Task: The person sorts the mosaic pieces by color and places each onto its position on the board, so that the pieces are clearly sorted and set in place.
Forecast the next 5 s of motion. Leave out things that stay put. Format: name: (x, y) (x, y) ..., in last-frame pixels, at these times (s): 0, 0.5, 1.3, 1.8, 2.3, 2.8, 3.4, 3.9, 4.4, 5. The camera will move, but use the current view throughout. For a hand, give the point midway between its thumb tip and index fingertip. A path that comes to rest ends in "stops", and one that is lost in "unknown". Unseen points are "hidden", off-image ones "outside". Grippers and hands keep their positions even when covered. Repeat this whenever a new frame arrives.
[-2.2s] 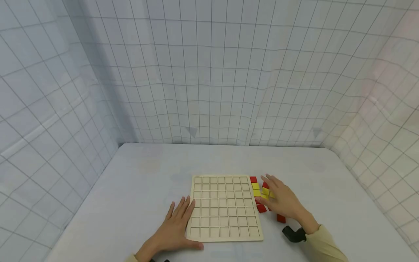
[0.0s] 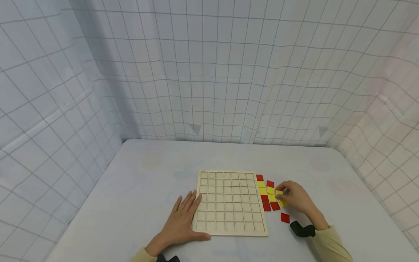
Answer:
yellow square mosaic tile: (279, 193) (279, 193) (279, 192) (277, 190) (270, 189) (258, 188) (245, 189) (233, 189) (225, 189) (216, 188)
right hand: (269, 194) (269, 194) (270, 192) (269, 189) (263, 190) (251, 188) (238, 188) (227, 188) (219, 187) (211, 187)

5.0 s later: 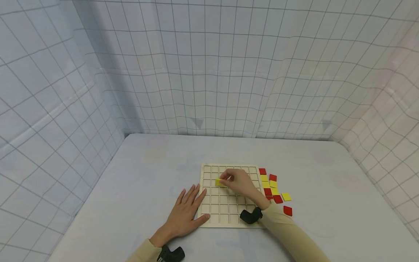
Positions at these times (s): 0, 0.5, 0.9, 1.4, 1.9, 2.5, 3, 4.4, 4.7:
right hand: (213, 181) (210, 180) (210, 180) (209, 180) (209, 180) (209, 180) (213, 184) (268, 188) (272, 189)

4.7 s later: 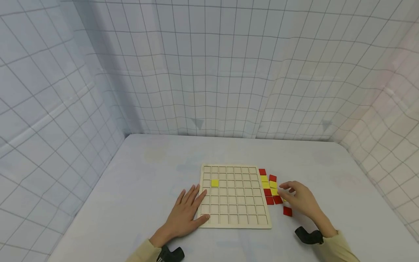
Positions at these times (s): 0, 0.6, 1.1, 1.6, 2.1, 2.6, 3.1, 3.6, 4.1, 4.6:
yellow square mosaic tile: (286, 197) (286, 197) (286, 197) (286, 196) (286, 197) (286, 197) (286, 196) (285, 192) (280, 188) (270, 185)
right hand: (272, 190) (274, 192) (276, 197) (277, 198) (278, 199) (280, 198) (279, 196) (278, 192) (272, 188) (263, 185)

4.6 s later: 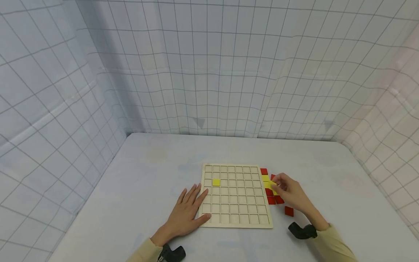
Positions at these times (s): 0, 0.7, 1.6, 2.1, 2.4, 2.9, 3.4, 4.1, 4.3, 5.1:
yellow square mosaic tile: (272, 185) (249, 182) (228, 182) (225, 182) stops
right hand: (265, 185) (243, 182) (223, 181) (220, 182) (219, 181) (219, 180) (219, 180) (221, 184) (223, 184) (253, 181)

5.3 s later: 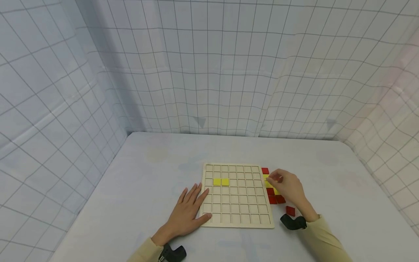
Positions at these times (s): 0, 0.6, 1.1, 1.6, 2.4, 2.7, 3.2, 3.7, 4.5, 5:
yellow square mosaic tile: (276, 184) (276, 184) (276, 184) (277, 182) (279, 184) (279, 183) (281, 183) (281, 183) (267, 180) (252, 178)
right hand: (262, 180) (268, 184) (270, 184) (272, 184) (274, 186) (275, 186) (276, 185) (276, 184) (263, 179) (248, 179)

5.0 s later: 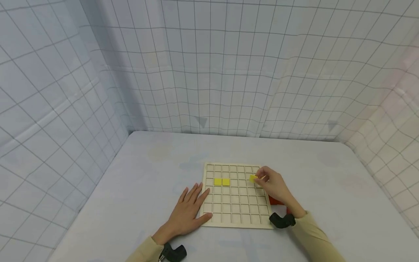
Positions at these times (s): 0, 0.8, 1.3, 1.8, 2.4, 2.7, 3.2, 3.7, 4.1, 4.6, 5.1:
yellow square mosaic tile: (253, 178) (241, 179) (237, 180) (235, 182) stops
right hand: (249, 179) (236, 179) (233, 180) (230, 182) (230, 181) (230, 181) (229, 181) (229, 183) (231, 184) (245, 184) (267, 185)

